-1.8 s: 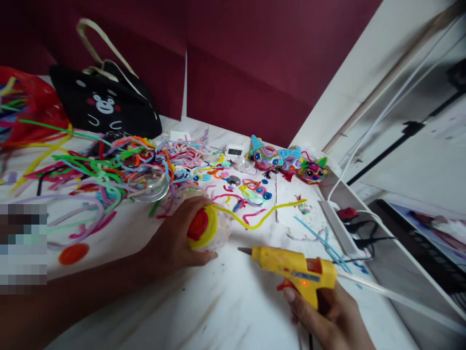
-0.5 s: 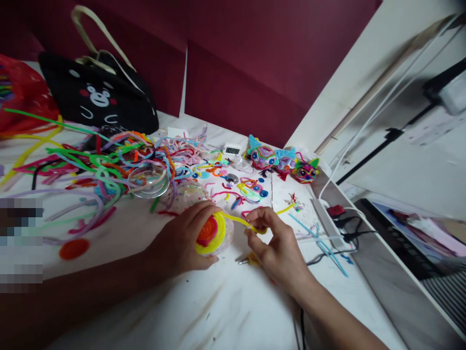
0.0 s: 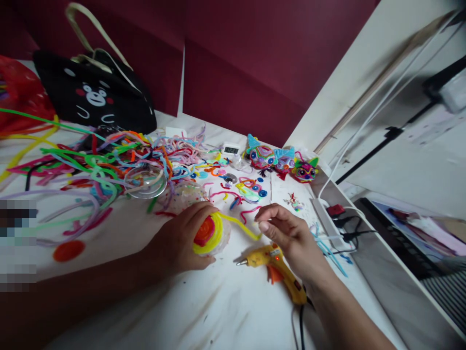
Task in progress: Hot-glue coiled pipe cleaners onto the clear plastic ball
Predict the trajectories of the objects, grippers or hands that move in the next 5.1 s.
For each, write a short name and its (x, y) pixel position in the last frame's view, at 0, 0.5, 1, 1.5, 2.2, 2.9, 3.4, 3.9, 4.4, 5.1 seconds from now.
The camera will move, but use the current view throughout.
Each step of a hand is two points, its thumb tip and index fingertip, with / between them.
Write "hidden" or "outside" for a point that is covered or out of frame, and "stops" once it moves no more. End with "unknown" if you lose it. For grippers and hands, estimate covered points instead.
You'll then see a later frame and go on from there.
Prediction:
yellow pipe cleaner: (245, 228) (249, 245) (230, 228) (227, 231) (224, 233) (225, 231) (228, 240) (230, 231) (232, 230) (227, 233)
left hand: (205, 251)/(217, 211) (205, 254)/(220, 215) (206, 253)/(219, 213) (206, 252)/(217, 212) (210, 248)/(215, 212) (196, 252)/(221, 212) (201, 261)/(232, 228) (214, 250)/(234, 215) (217, 258)/(232, 219) (220, 251)/(228, 219)
right hand: (258, 223)/(260, 225) (304, 205)/(302, 207) (241, 245)/(231, 230) (238, 252)/(227, 237) (226, 256)/(222, 240) (228, 255)/(225, 250) (232, 257)/(227, 251) (240, 252)/(231, 240) (247, 252)/(236, 236) (240, 263)/(230, 242)

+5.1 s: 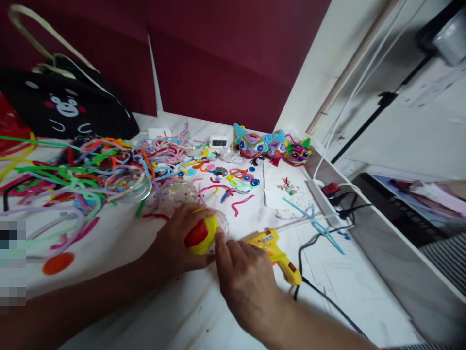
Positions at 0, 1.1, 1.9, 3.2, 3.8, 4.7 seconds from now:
clear plastic ball with red and yellow coil: (206, 233) (197, 221) (200, 230) stops
yellow hot glue gun: (272, 251) (266, 248) (270, 233) (258, 250) (259, 246) (258, 260)
yellow pipe cleaner: (214, 227) (231, 206) (247, 207) (238, 220) (246, 214) (238, 218)
left hand: (211, 246)/(214, 214) (207, 238)/(201, 202) (210, 248)/(206, 211) (211, 254)/(207, 214) (212, 257)/(209, 217) (212, 252)/(206, 212)
right hand: (227, 254)/(216, 236) (272, 265)/(275, 262) (262, 248)/(266, 241) (256, 263)/(256, 251) (255, 258)/(257, 244) (259, 270)/(256, 255)

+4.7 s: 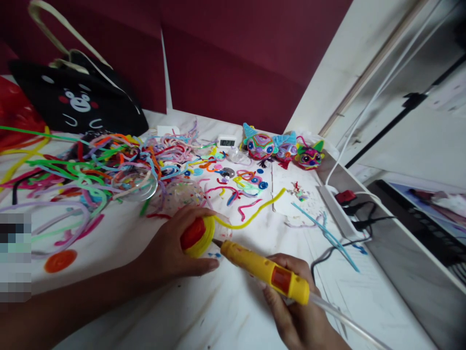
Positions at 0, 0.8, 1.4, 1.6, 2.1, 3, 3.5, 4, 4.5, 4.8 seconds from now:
clear plastic ball with red and yellow coil: (205, 238) (207, 246) (205, 240) (204, 239) (205, 241) (205, 246) (204, 240) (199, 228) (202, 235) (202, 237)
yellow hot glue gun: (267, 273) (269, 263) (270, 276) (270, 279) (272, 272) (273, 272) (271, 283) (301, 253) (283, 270) (283, 270)
yellow pipe cleaner: (246, 224) (258, 224) (247, 227) (246, 226) (247, 227) (255, 229) (248, 225) (241, 212) (246, 218) (221, 227)
left hand: (217, 260)/(212, 215) (219, 272)/(220, 224) (218, 265)/(214, 217) (218, 264)/(212, 216) (218, 266)/(214, 218) (219, 273)/(218, 225) (216, 265)/(212, 219) (210, 245)/(207, 207) (209, 251)/(210, 212) (209, 253)/(212, 216)
right hand: (268, 284)/(265, 267) (271, 278)/(265, 262) (271, 288)/(269, 268) (270, 292)/(271, 270) (273, 281)/(269, 269) (273, 280)/(269, 266) (270, 290)/(271, 271) (284, 262)/(287, 257) (286, 250)/(281, 237) (236, 243)/(229, 232)

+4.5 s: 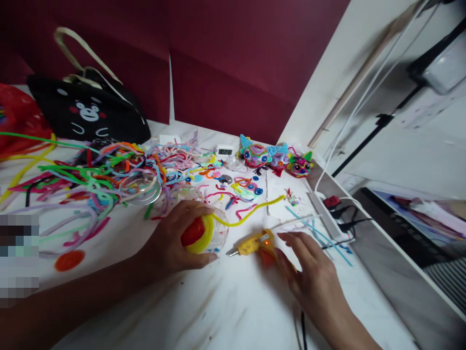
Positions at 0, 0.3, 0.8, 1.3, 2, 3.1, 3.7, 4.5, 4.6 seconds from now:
clear plastic ball with red and yellow coil: (204, 234) (205, 237) (205, 236) (204, 237) (200, 242) (204, 243) (202, 235) (206, 246) (206, 246)
yellow pipe cleaner: (244, 219) (222, 226) (220, 228) (214, 233) (214, 234) (219, 234) (225, 239) (227, 244) (227, 244)
left hand: (210, 250)/(212, 213) (210, 252)/(214, 217) (207, 247)/(213, 216) (205, 247)/(210, 223) (190, 257)/(215, 224) (205, 261)/(221, 224) (208, 252)/(213, 217) (210, 261)/(218, 233) (210, 260)/(218, 233)
right hand: (279, 247)/(275, 236) (235, 239)/(229, 230) (228, 239)/(223, 237) (223, 248)/(220, 249) (223, 253)/(217, 255) (232, 245)/(220, 242) (235, 245)/(224, 245) (230, 242)/(232, 245) (230, 242)/(232, 243)

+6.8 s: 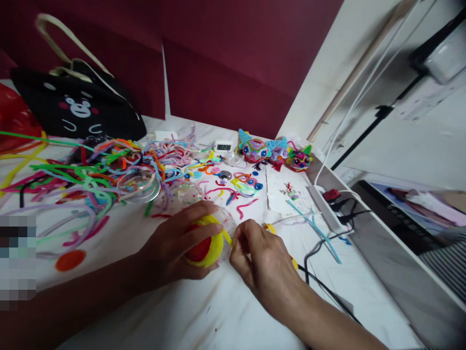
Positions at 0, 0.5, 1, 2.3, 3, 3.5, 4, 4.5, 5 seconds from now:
yellow hot glue gun: (273, 235) (273, 235) (273, 235) (273, 235) (273, 235) (266, 243) (293, 233) (295, 226) (271, 239)
yellow pipe cleaner: (226, 236) (229, 238) (246, 232) (253, 235) (249, 224) (248, 207) (247, 204) (254, 203) (255, 210)
left hand: (212, 251)/(219, 231) (214, 252)/(218, 232) (212, 247)/(215, 225) (213, 248)/(216, 228) (210, 253)/(213, 218) (209, 255)/(213, 213) (210, 254)/(210, 205) (210, 256)/(212, 207) (211, 261)/(213, 211)
right hand: (237, 243)/(235, 246) (239, 245)/(237, 249) (273, 223)/(276, 227) (298, 180)/(299, 178) (276, 238)/(270, 235) (276, 258)/(282, 262) (309, 255)/(297, 240) (279, 247)/(280, 246) (263, 261)/(257, 250)

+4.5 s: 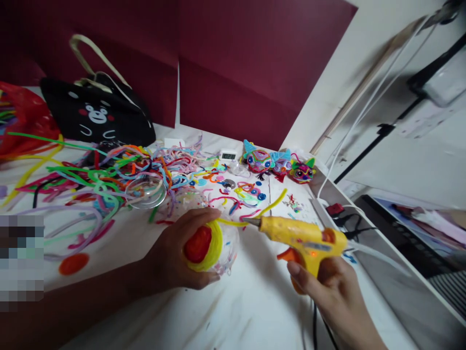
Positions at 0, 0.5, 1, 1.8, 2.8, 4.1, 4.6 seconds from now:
yellow hot glue gun: (304, 242) (281, 256) (277, 256) (282, 264) (280, 258) (284, 272) (280, 276)
yellow pipe cleaner: (259, 214) (260, 221) (261, 222) (257, 224) (262, 227) (256, 215) (252, 212)
left hand: (212, 267)/(218, 217) (213, 272)/(219, 221) (213, 273)/(220, 220) (215, 267)/(218, 219) (215, 276)/(220, 224) (216, 268)/(216, 214) (211, 261)/(215, 212)
right hand: (284, 261)/(285, 260) (267, 275)/(261, 263) (265, 278)/(263, 259) (273, 281)/(268, 267) (269, 277)/(264, 263) (272, 292)/(270, 274) (270, 290)/(264, 279)

